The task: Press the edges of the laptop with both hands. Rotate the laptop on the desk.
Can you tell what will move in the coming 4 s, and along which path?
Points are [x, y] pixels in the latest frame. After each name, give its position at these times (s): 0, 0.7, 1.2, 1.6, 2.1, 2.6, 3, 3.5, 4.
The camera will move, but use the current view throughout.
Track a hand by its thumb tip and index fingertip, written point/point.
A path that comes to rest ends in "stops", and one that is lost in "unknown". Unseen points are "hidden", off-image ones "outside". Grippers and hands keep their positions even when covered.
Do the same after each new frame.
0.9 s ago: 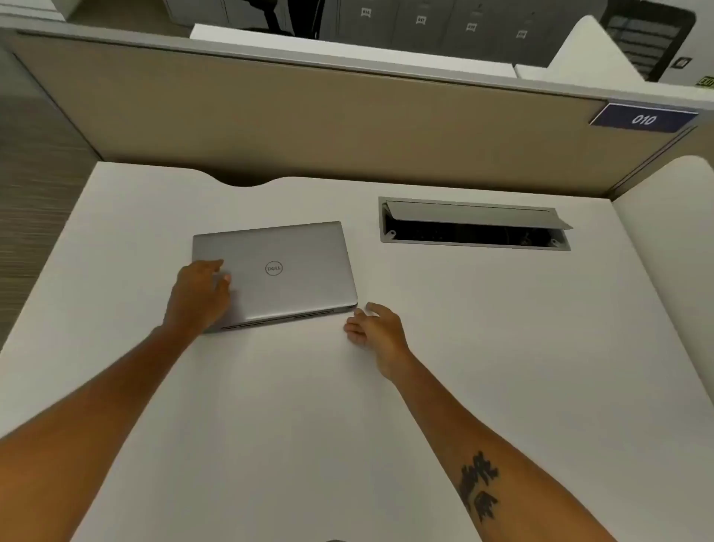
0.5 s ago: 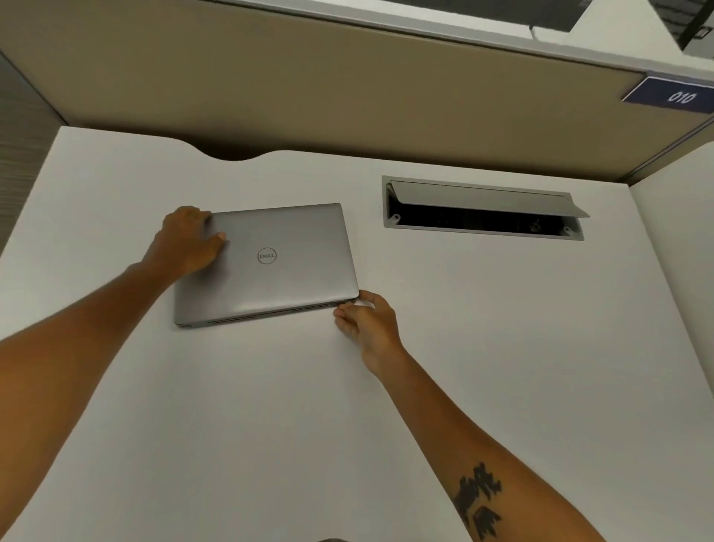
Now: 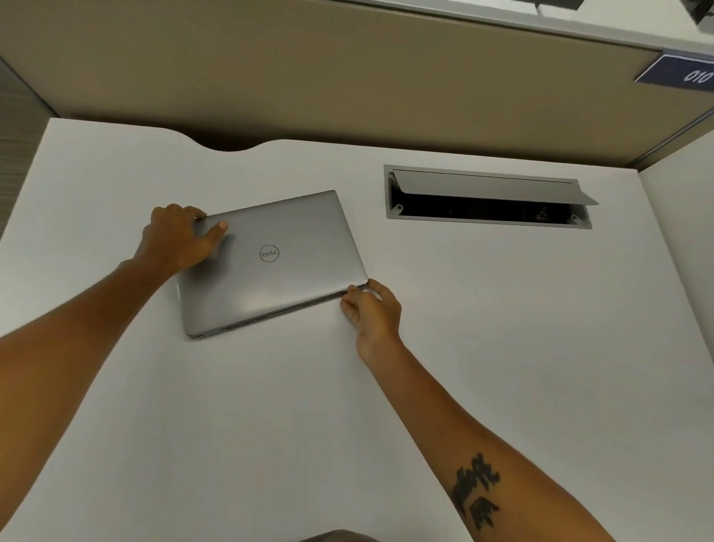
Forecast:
closed silver Dell laptop: [269, 256] [292, 283] [292, 286] [292, 286] [294, 294] [308, 306] [321, 308] stops
left hand: [227, 225]/[198, 222] [227, 305]/[209, 318] [257, 282]/[238, 278] [254, 248]/[245, 276] [215, 246]/[247, 277] [224, 291]/[261, 312] [245, 306]/[278, 330] [239, 265]/[229, 277] [259, 259]/[256, 266]
right hand: [347, 291]/[362, 281] [358, 258]/[367, 246] [341, 298]/[358, 277] [331, 322]/[347, 301] [341, 310]/[353, 318] [362, 299]/[374, 293] [363, 286]/[369, 281] [376, 304]/[383, 290] [395, 343]/[397, 337]

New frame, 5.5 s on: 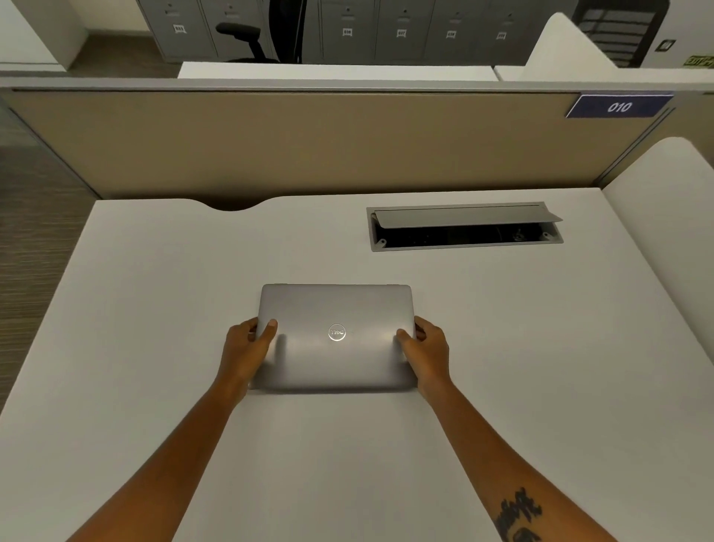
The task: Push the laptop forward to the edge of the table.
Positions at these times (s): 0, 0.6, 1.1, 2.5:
closed silver Dell laptop: [337, 334] [338, 333] [352, 313] [355, 303]
left hand: [275, 319]/[275, 327] [260, 303]/[275, 318] [262, 286]/[291, 303] [261, 280]/[292, 291]
right hand: [402, 335]/[400, 331] [404, 331]/[410, 342] [418, 303]/[426, 310] [420, 295]/[419, 293]

